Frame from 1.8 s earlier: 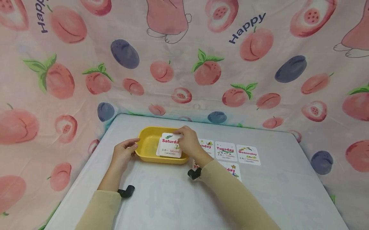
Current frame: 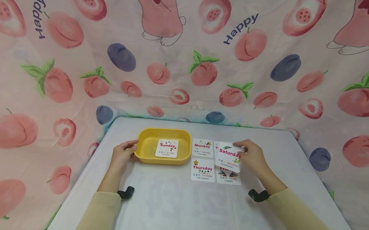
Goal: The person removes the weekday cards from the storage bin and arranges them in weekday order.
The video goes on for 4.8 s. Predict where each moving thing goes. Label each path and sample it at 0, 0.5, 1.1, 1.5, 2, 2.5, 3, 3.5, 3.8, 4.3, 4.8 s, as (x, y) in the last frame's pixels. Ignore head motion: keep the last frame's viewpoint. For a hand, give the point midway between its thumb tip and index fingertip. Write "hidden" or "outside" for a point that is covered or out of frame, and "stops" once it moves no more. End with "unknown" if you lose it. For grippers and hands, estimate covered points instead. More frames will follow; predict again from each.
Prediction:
Saturday card: (229, 157) (244, 165) (256, 174) stops
right hand: (237, 148) (252, 157) (262, 164) (259, 166) (256, 166) (256, 166) (256, 164) (251, 153) (241, 149) (220, 146) (197, 143)

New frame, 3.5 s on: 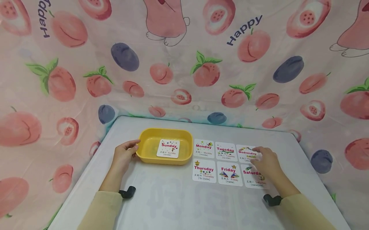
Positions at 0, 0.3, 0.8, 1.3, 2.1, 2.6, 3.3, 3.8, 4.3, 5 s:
right hand: (253, 155) (242, 150) (221, 147) (199, 143) (175, 144) (168, 143) stops

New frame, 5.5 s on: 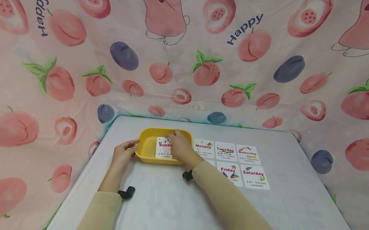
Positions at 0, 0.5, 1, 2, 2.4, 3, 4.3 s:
Sunday card: (167, 148) (165, 149) (167, 147) (180, 144) (186, 153) (196, 173) (203, 198)
right hand: (170, 143) (172, 141) (174, 137) (188, 135) (194, 144) (204, 164) (208, 187)

